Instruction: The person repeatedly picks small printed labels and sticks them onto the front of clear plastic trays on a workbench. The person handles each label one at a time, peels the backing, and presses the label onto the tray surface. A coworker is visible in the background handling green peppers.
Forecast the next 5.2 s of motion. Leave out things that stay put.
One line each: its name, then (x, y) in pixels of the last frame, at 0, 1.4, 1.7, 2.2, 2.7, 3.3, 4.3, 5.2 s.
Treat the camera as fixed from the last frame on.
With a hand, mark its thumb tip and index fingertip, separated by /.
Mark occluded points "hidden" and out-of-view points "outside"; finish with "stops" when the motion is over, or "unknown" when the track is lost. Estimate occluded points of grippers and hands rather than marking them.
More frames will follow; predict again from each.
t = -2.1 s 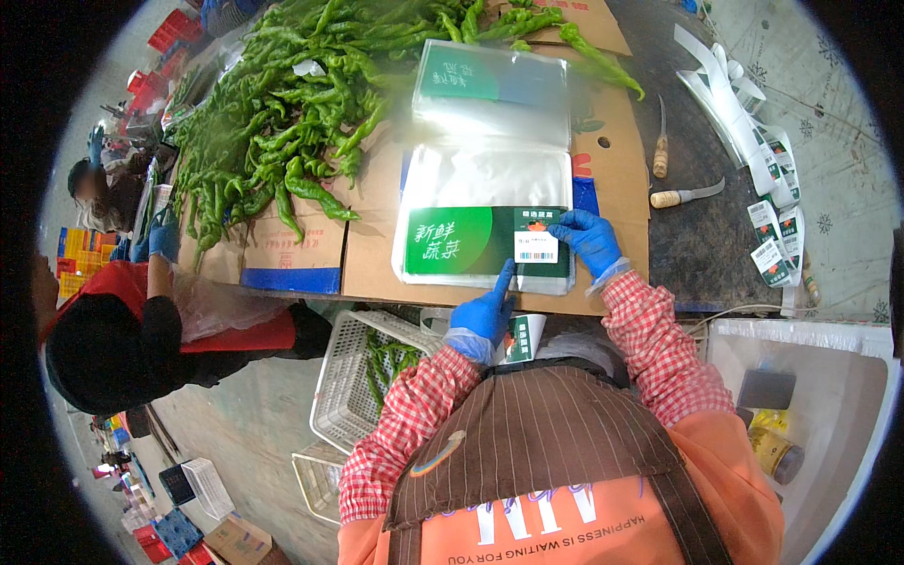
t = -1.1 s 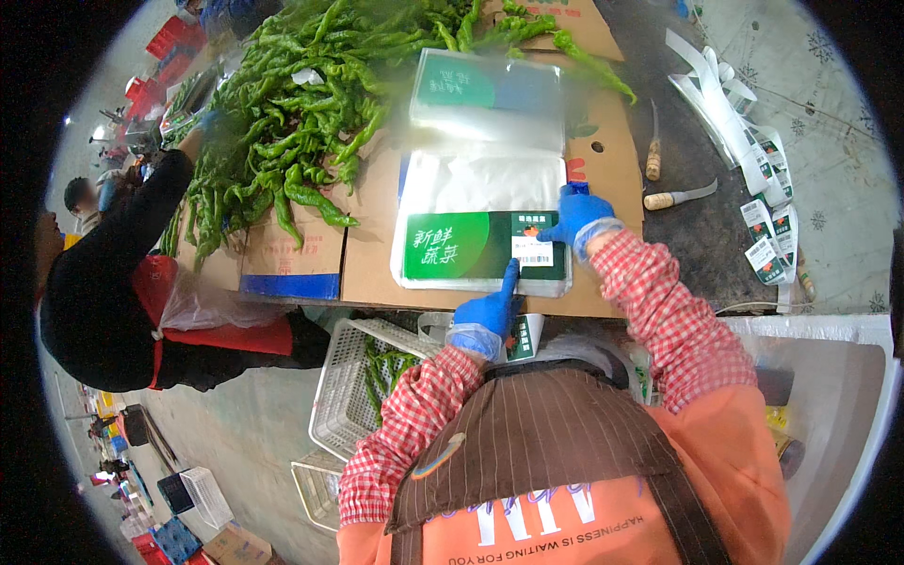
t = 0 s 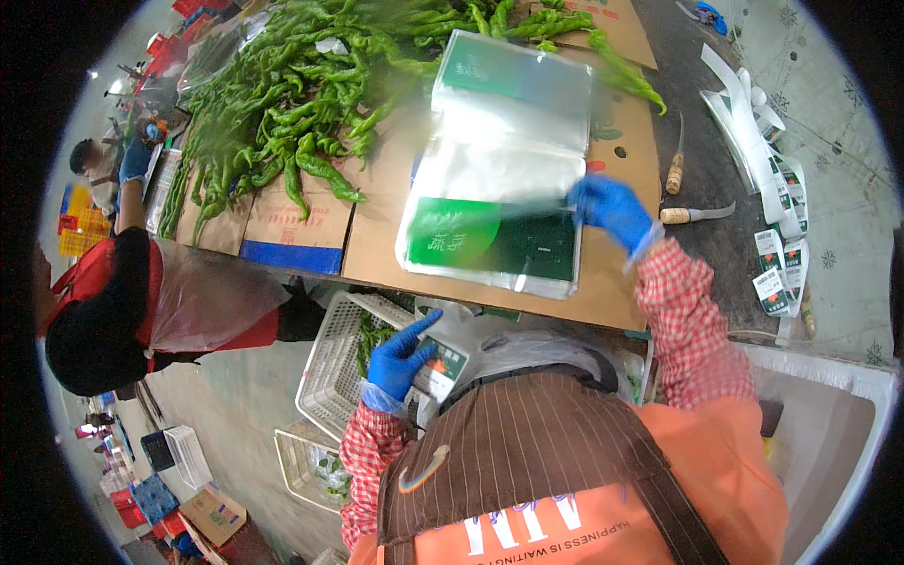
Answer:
strip of printed labels: (444, 362) (444, 333) (455, 342) (380, 334) (478, 353) (504, 333) (507, 334) (510, 329)
green and white barcode label: hidden hidden hidden (555, 226) (502, 284) (574, 226) (544, 237) (543, 234)
clear plastic bag with green band: (494, 205) (517, 91) stops
left hand: (433, 347)/(429, 312) (446, 346)/(440, 316) (451, 350)/(445, 322) (347, 316)/(344, 295) (488, 300)/(492, 298) (505, 291)/(505, 258) (505, 294)/(510, 261) (516, 291)/(521, 253)
right hand: (581, 201)/(578, 200) (497, 302)/(483, 286) (477, 320)/(467, 306) (588, 243)/(586, 226) (544, 295)/(551, 261) (585, 227)/(586, 223) (555, 235)/(560, 228) (556, 230)/(580, 205)

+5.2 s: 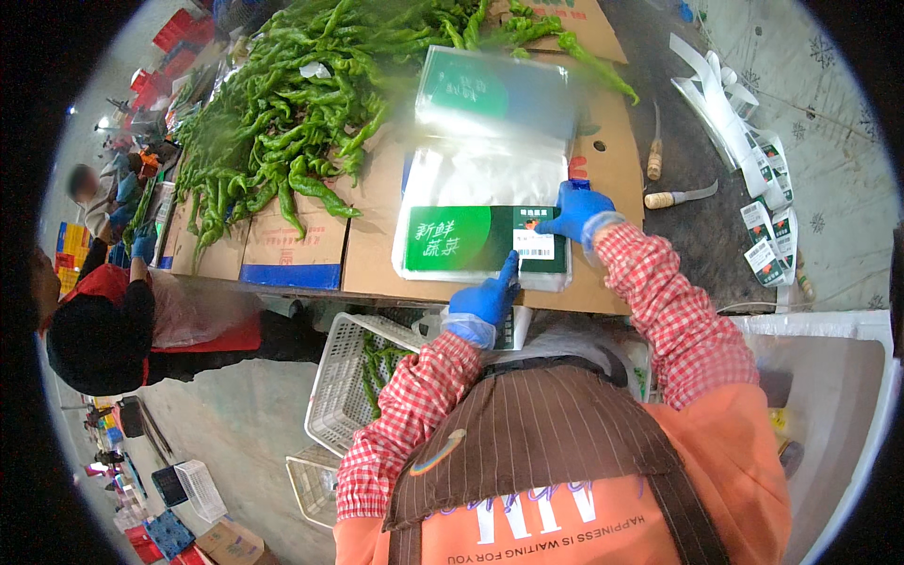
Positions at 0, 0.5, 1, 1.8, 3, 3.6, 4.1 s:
strip of printed labels: (511, 329) (477, 357) (447, 360) (479, 313) (486, 353) (488, 333) (503, 334)
green and white barcode label: hidden hidden hidden (459, 273) (490, 275) (570, 208) (536, 233)
clear plastic bag with green band: (483, 213) (483, 213) (489, 122) (493, 97) stops
left hand: (513, 291)/(515, 253) (478, 341)/(471, 305) (430, 350)/(428, 319) (484, 331)/(475, 304) (477, 290)/(498, 297) (483, 283)/(468, 249) (507, 297)/(507, 261)
right hand: (546, 228)/(567, 202) (565, 273)/(558, 252) (564, 136)/(558, 143) (489, 274)/(477, 257) (519, 315)/(508, 292) (581, 219)/(582, 216) (549, 232)/(554, 228)

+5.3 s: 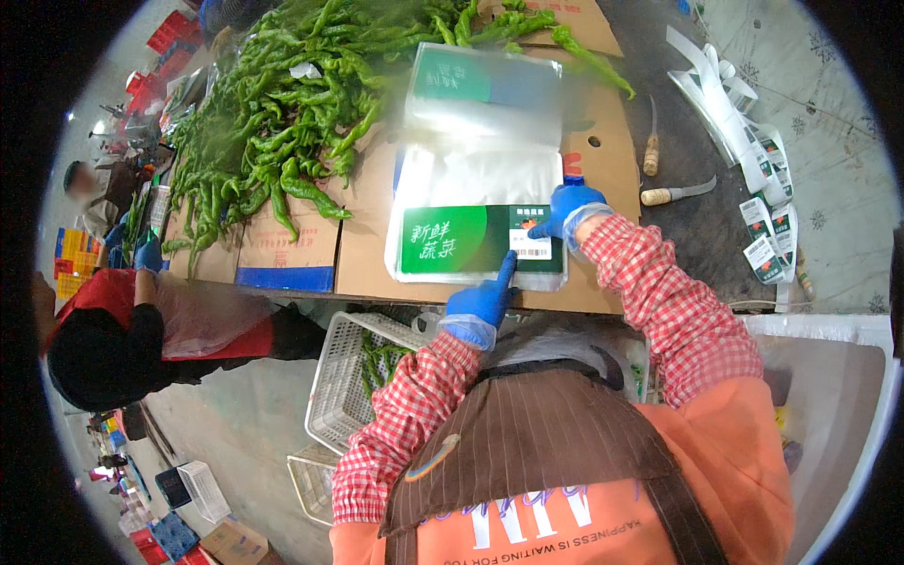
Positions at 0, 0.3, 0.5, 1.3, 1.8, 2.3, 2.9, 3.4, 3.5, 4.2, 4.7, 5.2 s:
strip of printed labels: (478, 351) (473, 356) (459, 368) hidden hidden hidden hidden hidden hidden hidden hidden hidden
green and white barcode label: (530, 233) (530, 234) (530, 234) (530, 234) (530, 234) (530, 234) (530, 234) (530, 234) (531, 233) (557, 230) (532, 233) (531, 234)
left hand: (513, 295)/(514, 256) (483, 316)/(480, 285) (462, 335)/(460, 313) (504, 292)/(487, 250) (503, 290)/(489, 248) (505, 288)/(493, 245) (505, 286)/(488, 242) (507, 284)/(492, 240) (509, 284)/(491, 239) (506, 287)/(494, 249) (505, 288)/(503, 249) (490, 293)/(516, 257)
right hand: (535, 236)/(564, 213) (569, 231)/(572, 214) (565, 265)/(557, 248) (542, 232)/(554, 214) (546, 243)/(559, 207) (543, 246)/(562, 204) (544, 247)/(563, 204) (544, 245)/(551, 213) (544, 235)/(550, 213) (568, 223)/(576, 205) (542, 225)/(549, 208) (540, 228)/(547, 212)

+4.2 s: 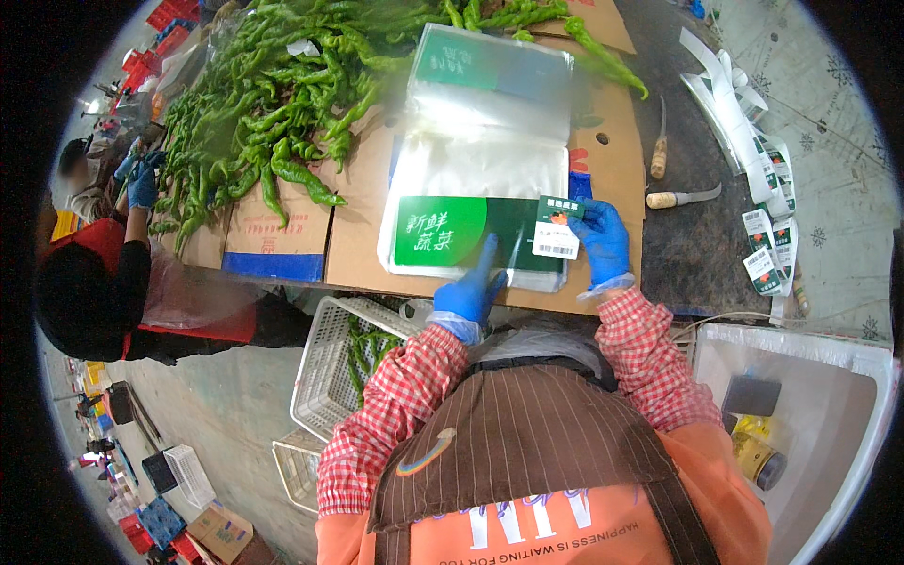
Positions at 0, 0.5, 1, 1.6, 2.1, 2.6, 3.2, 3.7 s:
strip of printed labels: hidden hidden hidden hidden (444, 366) (409, 331) hidden hidden
green and white barcode label: (558, 227) (532, 228) (531, 229) (532, 229) (531, 230) hidden hidden hidden
clear plastic bag with green band: (477, 208) (477, 208) (477, 208) (477, 208) (477, 208) (498, 77) stops
left hand: (501, 282)/(491, 242) (500, 283)/(501, 243) (484, 288)/(513, 252) (490, 285)/(509, 252) (448, 337)/(443, 306) (397, 330)/(389, 303) (464, 341)/(461, 314) (423, 357)/(426, 334)
right hand: (569, 220)/(578, 203) (542, 220)/(551, 203) (540, 224)/(548, 208) (548, 222)/(547, 199) (561, 261)/(555, 246) (583, 40)/(567, 41) (348, 415)/(299, 373) (346, 334)/(320, 266)

